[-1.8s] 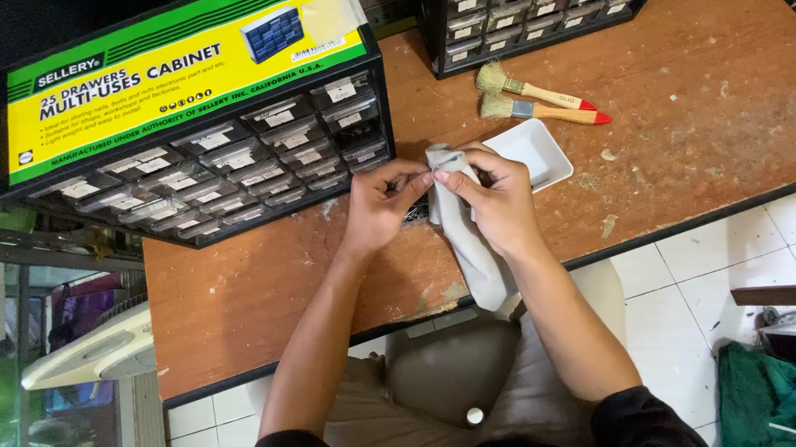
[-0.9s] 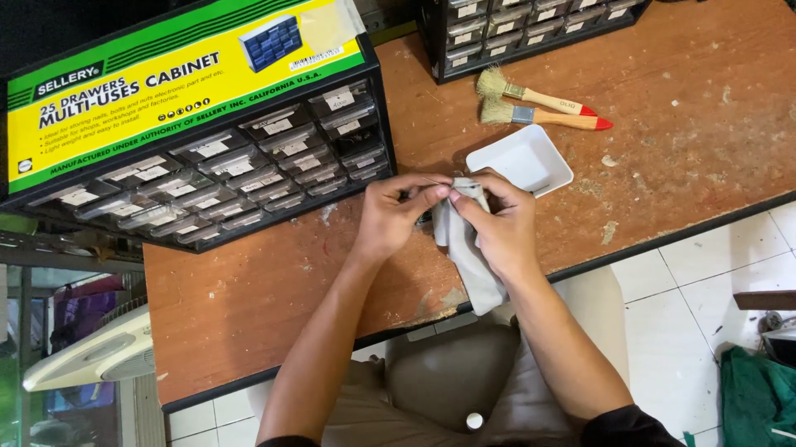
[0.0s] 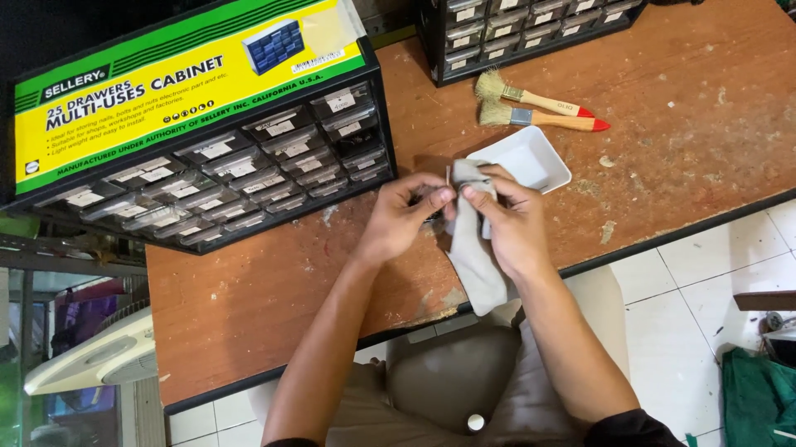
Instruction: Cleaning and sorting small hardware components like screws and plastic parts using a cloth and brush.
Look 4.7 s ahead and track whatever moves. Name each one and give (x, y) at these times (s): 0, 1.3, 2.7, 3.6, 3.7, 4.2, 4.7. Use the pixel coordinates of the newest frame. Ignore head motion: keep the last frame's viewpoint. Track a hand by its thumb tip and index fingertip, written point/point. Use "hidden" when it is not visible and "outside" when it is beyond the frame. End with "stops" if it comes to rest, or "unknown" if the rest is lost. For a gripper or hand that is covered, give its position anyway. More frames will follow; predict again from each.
grey cloth: (471, 242) (471, 246) (474, 245) (473, 237) (472, 237) (475, 204) (468, 166)
small black components with wire leads: (450, 185) (453, 194) (449, 185) (444, 170) (441, 171) (446, 105) (432, 46)
left hand: (455, 197)/(456, 201) (454, 207)/(457, 203) (449, 193)/(452, 189) (439, 174)/(438, 166) (444, 177)/(441, 168) (437, 124)/(446, 111) (423, 53)/(419, 53)
right hand: (462, 186)/(462, 193) (455, 192)/(461, 203) (453, 186)/(459, 188) (453, 168)/(457, 167) (443, 173)/(449, 171) (461, 108)/(462, 99) (450, 39)/(462, 35)

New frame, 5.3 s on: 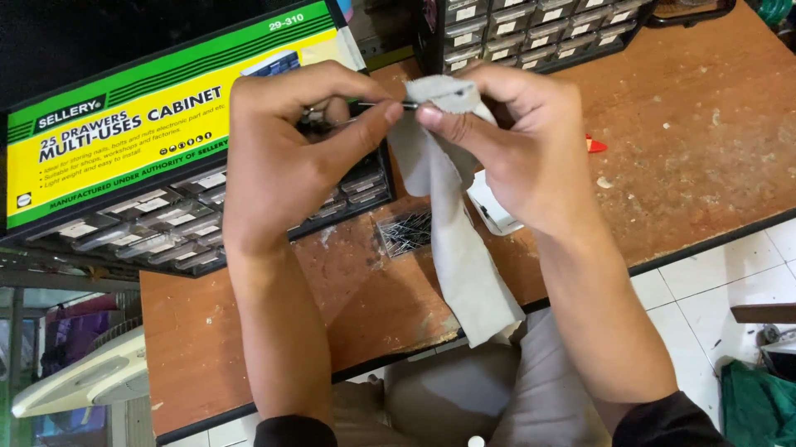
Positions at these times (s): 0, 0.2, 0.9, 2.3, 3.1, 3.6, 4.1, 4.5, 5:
grey cloth: (455, 217) (450, 224) (461, 241) (489, 217) (637, 103) outside hidden hidden outside
small black components with wire leads: (405, 106) (391, 115) (417, 140) outside hidden hidden hidden hidden hidden
left hand: (400, 105)/(394, 110) (385, 112)/(376, 114) (402, 148)/(402, 146) outside unknown
right hand: (417, 115)/(426, 111) (415, 137)/(413, 122) (439, 145)/(448, 151) outside/(472, 3) outside unknown

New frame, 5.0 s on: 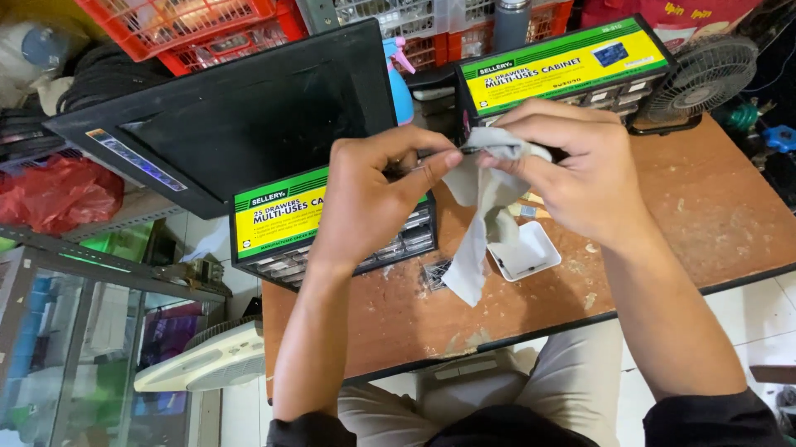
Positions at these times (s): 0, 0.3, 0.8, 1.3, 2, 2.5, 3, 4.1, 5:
grey cloth: (488, 199) (483, 226) (500, 255) (481, 266) (478, 268) (489, 269) (646, 295) (469, 300) (488, 292)
small black components with wire leads: (468, 150) (479, 182) (448, 234) (473, 235) (471, 242) (478, 252) (438, 276) (442, 281) (464, 279)
left hand: (458, 157)/(457, 153) (473, 189)/(472, 181) (437, 219)/(450, 219) (476, 236)/(468, 232) (470, 249)/(469, 242) (473, 261)/(470, 256) (450, 272)/(447, 271) (433, 273)/(439, 261) (460, 275)/(462, 271)
right hand: (480, 155)/(480, 147) (479, 189)/(488, 184) (512, 217)/(512, 230) (482, 240)/(473, 231) (470, 237)/(475, 236) (488, 238)/(496, 232) (715, 257)/(704, 212) (452, 283)/(453, 277) (473, 271)/(473, 263)

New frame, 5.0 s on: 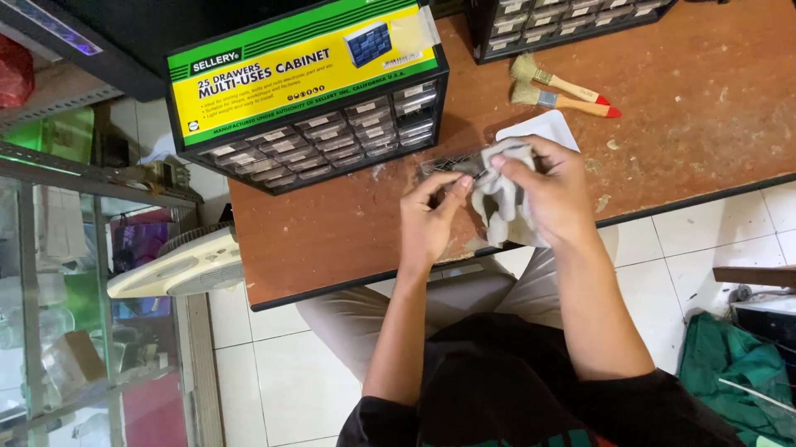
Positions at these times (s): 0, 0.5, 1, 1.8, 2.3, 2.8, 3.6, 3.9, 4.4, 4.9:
grey cloth: (504, 192) (492, 186) (484, 183) (464, 199) (459, 192) (472, 193) (437, 195) (416, 193) (397, 182) (424, 196)
small black components with wire leads: (475, 178) (444, 189) (435, 189) (450, 173) (432, 172) (408, 162) (389, 195) (394, 195) (380, 191) (405, 172)
left hand: (472, 172)/(474, 168) (461, 168)/(464, 165) (451, 176)/(456, 172) (449, 173)/(449, 168) (432, 177)/(432, 172) (404, 167)/(404, 164) (385, 196)/(385, 191) (393, 198)/(393, 195) (377, 192)/(379, 191) (400, 175)/(403, 170)
right hand: (488, 167)/(489, 157) (521, 168)/(502, 154) (486, 154)/(486, 147) (444, 187)/(452, 172) (467, 167)/(461, 165) (479, 167)/(475, 165) (431, 166)/(446, 185) (415, 159)/(447, 168) (408, 186)/(402, 181) (415, 171)/(418, 167)

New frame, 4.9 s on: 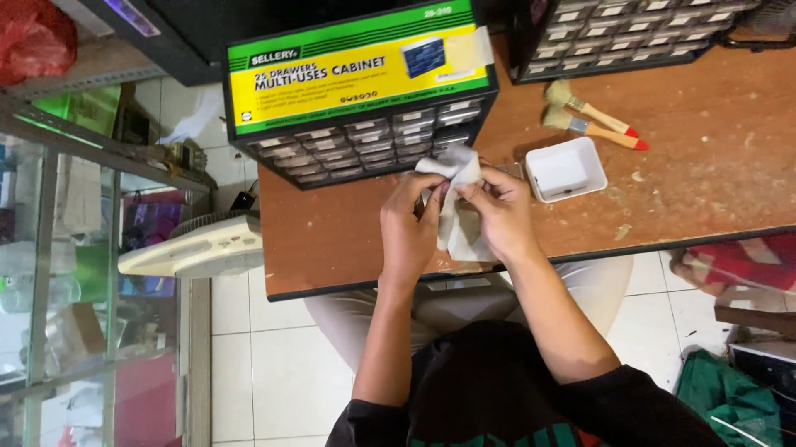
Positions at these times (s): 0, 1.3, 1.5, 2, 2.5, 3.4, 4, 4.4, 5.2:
grey cloth: (459, 207) (497, 200) (493, 209) (487, 209) (489, 221) (602, 204) (545, 207) (502, 200) (511, 206)
small black components with wire leads: (446, 183) (487, 177) (488, 172) (462, 175) (485, 203) (440, 195) (446, 189) (466, 190) (455, 185)
left hand: (441, 184)/(445, 180) (479, 178)/(478, 177) (479, 177)/(479, 173) (446, 165)/(462, 166) (486, 197)/(471, 183) (458, 191)/(445, 185) (447, 188)/(449, 170) (461, 182)/(460, 172) (449, 180)/(449, 177)
right hand: (453, 182)/(456, 179) (519, 159)/(522, 162) (493, 179)/(503, 181) (500, 185)/(507, 176) (480, 217)/(482, 200) (683, 190)/(681, 192) (551, 174)/(559, 169) (471, 193)/(483, 199) (508, 182)/(506, 193)

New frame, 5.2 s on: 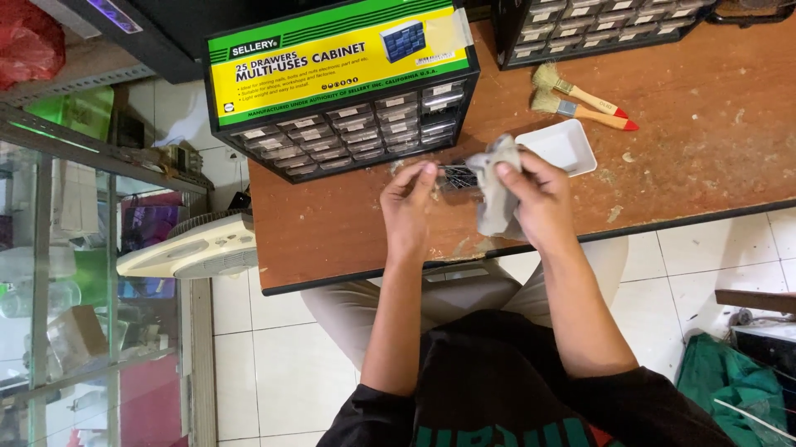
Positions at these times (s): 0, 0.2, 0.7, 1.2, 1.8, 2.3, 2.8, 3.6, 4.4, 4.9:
grey cloth: (496, 189) (483, 195) (487, 177) (475, 184) (481, 191) (485, 189) (475, 192) (490, 180) (476, 187) (480, 191)
small black components with wire leads: (440, 170) (460, 167) (462, 175) (459, 165) (467, 174) (475, 173) (465, 170) (436, 185) (458, 160) (472, 176)
left hand: (434, 165)/(434, 162) (454, 171)/(455, 163) (461, 176)/(458, 169) (458, 169)/(459, 159) (465, 179)/(467, 173) (472, 178)/(475, 171) (464, 175)/(463, 169) (443, 187)/(440, 181) (457, 166)/(466, 162) (472, 178)/(474, 195)
right hand: (492, 165)/(491, 175) (482, 174)/(482, 162) (496, 144)/(495, 144) (462, 167)/(468, 168) (471, 166)/(477, 173) (477, 165)/(481, 170) (467, 167)/(472, 166) (479, 160)/(484, 166) (463, 172)/(465, 177) (468, 178)/(466, 177)

